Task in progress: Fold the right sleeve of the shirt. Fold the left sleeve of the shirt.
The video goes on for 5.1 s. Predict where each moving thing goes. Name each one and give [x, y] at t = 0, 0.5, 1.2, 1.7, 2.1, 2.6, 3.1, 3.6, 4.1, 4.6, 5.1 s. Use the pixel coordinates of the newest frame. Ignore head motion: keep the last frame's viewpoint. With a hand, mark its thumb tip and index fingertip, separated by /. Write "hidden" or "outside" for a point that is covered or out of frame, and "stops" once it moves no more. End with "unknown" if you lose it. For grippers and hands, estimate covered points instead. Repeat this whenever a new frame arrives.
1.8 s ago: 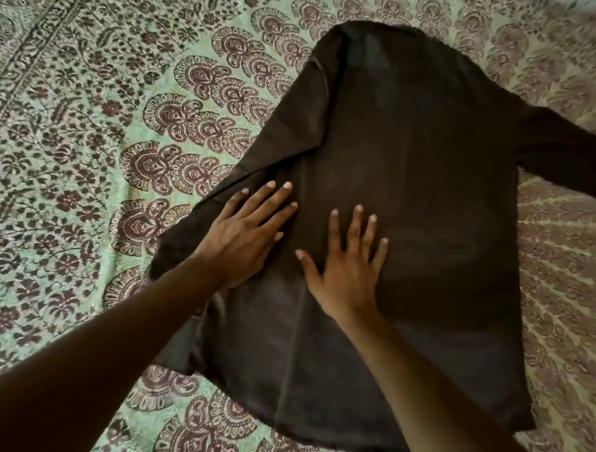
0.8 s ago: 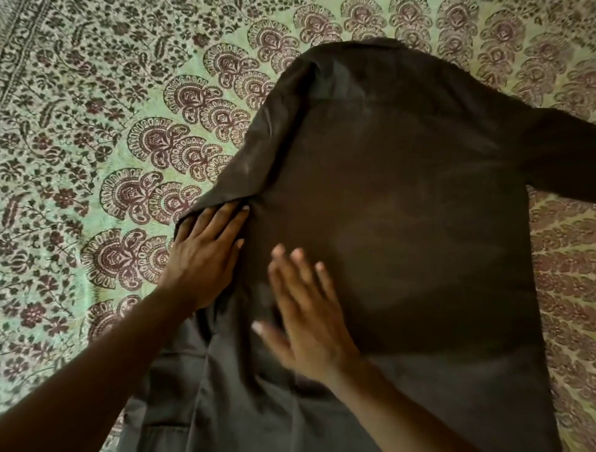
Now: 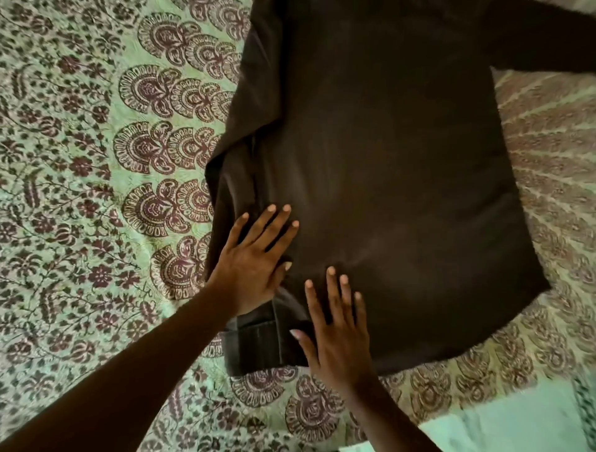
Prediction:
dark brown long-sleeved shirt: [382, 130] [382, 130] [390, 130] [391, 140] [396, 133] [397, 146] [390, 147] [356, 136] [326, 144] [346, 143] [381, 139]
left hand: [285, 260]/[290, 222] [291, 347]/[290, 288] [184, 246]/[181, 225] [165, 237]/[163, 229] [174, 200]/[190, 195] [108, 199]/[97, 190] [8, 162]/outside outside outside outside [24, 119]/outside
right hand: [298, 326]/[315, 282] [303, 368]/[312, 326] [262, 265]/[253, 254] [219, 187]/[216, 166] [240, 148]/[233, 146] [241, 153]/[239, 151] [235, 153]/[237, 147] [76, 121]/[92, 124] [48, 133]/[71, 138] [58, 112]/[78, 89] [122, 92]/[158, 67]

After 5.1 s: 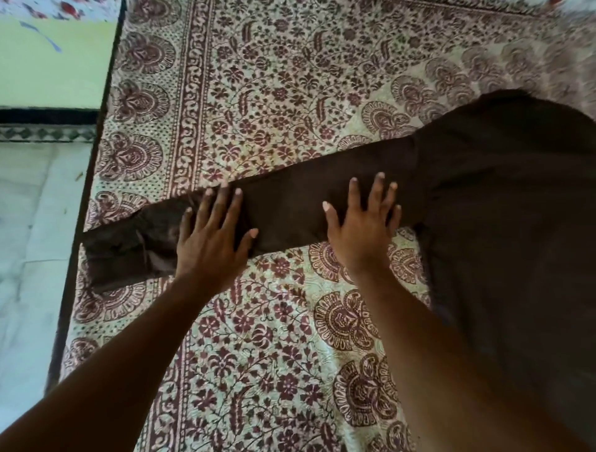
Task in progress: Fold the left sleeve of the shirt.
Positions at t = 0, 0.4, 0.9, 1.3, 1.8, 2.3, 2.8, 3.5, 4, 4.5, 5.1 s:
left hand: [251, 225]/[231, 188] [327, 208]/[316, 172] [391, 209]/[383, 173] [469, 281]/[468, 246] outside/[484, 418] [506, 444]/[503, 410] outside outside outside outside outside
right hand: [327, 205]/[354, 184] [384, 195]/[395, 169] [440, 238]/[459, 215] [456, 368]/[466, 323] outside/[518, 436] outside/[542, 440] outside outside outside outside outside

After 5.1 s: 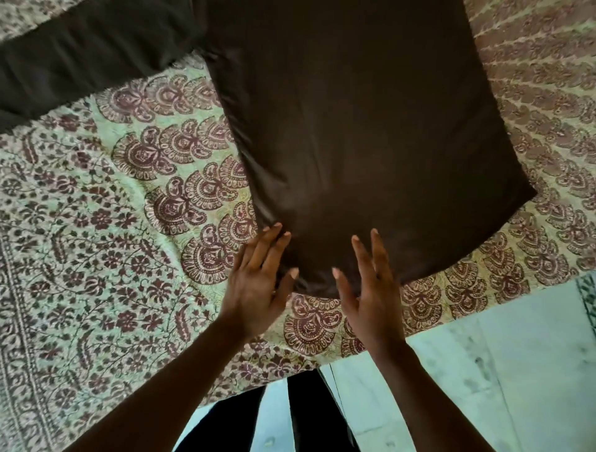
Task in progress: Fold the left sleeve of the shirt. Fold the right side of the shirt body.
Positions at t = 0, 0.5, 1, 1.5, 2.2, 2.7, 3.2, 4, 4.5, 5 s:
dark brown long-sleeved shirt: [354, 70] [354, 70] [277, 68] [304, 56] [333, 101] [322, 105] [325, 97] [336, 96] [346, 89] [364, 73]
left hand: [293, 267]/[285, 232] [55, 170]/[27, 152] outside [21, 96]/outside [276, 6]/outside outside outside outside [305, 4]/outside [287, 160]/[268, 129]
right hand: [335, 271]/[354, 238] [118, 150]/[120, 127] [3, 101]/[17, 92] [21, 45]/[44, 33] outside outside outside outside outside [324, 88]/[326, 64]

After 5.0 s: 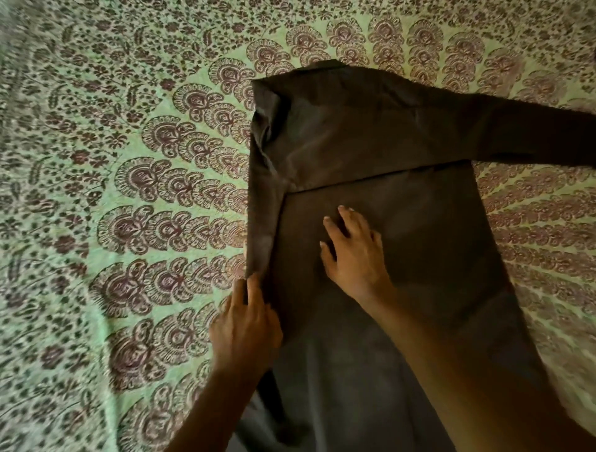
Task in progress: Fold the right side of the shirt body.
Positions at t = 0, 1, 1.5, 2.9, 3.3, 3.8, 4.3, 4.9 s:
dark brown long-sleeved shirt: [368, 228] [379, 251] [380, 254] [375, 239] stops
left hand: [270, 315]/[255, 281] outside/[333, 451] outside [312, 427]/[286, 350] outside/[286, 367] outside/[281, 404] outside/[292, 421] [365, 312]/[361, 274]
right hand: [323, 244]/[329, 219] [298, 412]/[314, 348] outside/[328, 382] [295, 285]/[292, 261] [283, 293]/[273, 269] [305, 420]/[302, 364] outside/[325, 410] [405, 325]/[405, 307]

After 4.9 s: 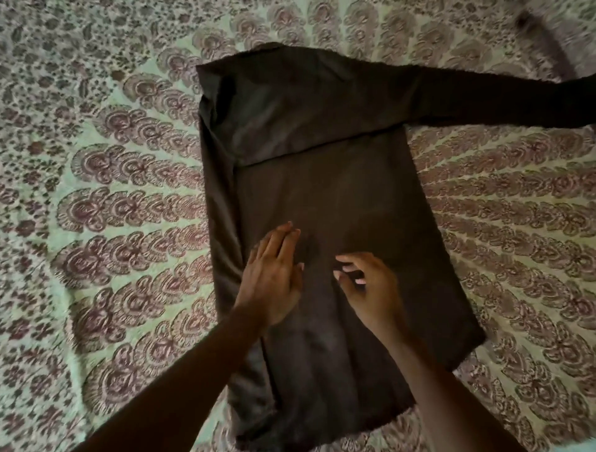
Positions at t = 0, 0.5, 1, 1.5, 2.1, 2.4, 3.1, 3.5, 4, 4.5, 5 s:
dark brown long-sleeved shirt: [317, 210] [317, 210] [307, 196] [309, 178] [319, 194] [317, 191] [318, 204] [316, 204] [319, 206] [319, 207] [316, 201]
left hand: [299, 264]/[295, 232] [356, 143]/[340, 108] [354, 148]/[334, 114] [322, 91]/[322, 91] [234, 200]/[243, 165] [230, 248]/[225, 193] [232, 327]/[222, 249] [239, 350]/[223, 269] [262, 368]/[230, 297] [278, 371]/[247, 300] [251, 290]/[230, 259]
right hand: [337, 273]/[337, 258] [413, 129]/[416, 121] [421, 103]/[455, 98] [363, 98]/[370, 99] [250, 243]/[257, 222] [270, 163]/[278, 185] [279, 218]/[292, 227] [274, 236]/[282, 230] [281, 303]/[298, 268] [298, 310]/[315, 270] [290, 259]/[307, 238]

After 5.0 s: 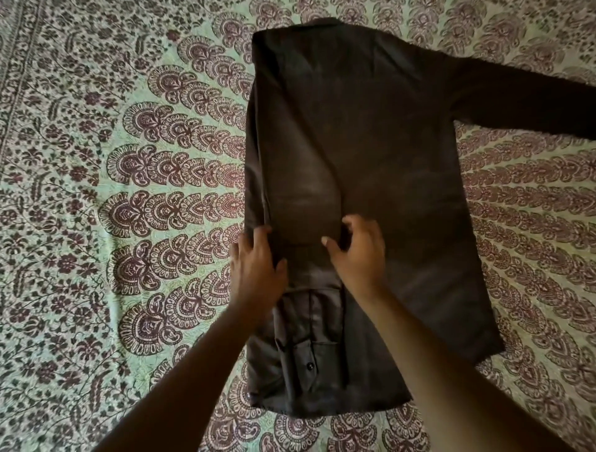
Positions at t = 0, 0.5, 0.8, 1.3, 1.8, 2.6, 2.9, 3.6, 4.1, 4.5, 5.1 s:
dark brown long-sleeved shirt: [354, 186] [349, 187] [348, 176] [353, 175] [360, 171] [358, 167] [356, 173] [356, 170] [358, 176] [364, 180] [359, 181]
left hand: [283, 262]/[266, 230] [272, 180]/[268, 151] [274, 145]/[262, 118] [278, 46]/[276, 62] [283, 53]/[268, 40] [284, 127]/[283, 129] [277, 132]/[274, 133] [283, 206]/[272, 184] [292, 298]/[283, 258] [291, 330]/[287, 274] [303, 342]/[288, 263]
right hand: [324, 239]/[343, 222] [332, 193]/[342, 182] [321, 151]/[335, 150] [306, 117]/[308, 108] [322, 114]/[324, 112] [336, 148]/[338, 145] [332, 133]/[338, 131] [322, 180]/[351, 168] [322, 290]/[351, 236] [326, 334]/[353, 256] [321, 349]/[315, 304]

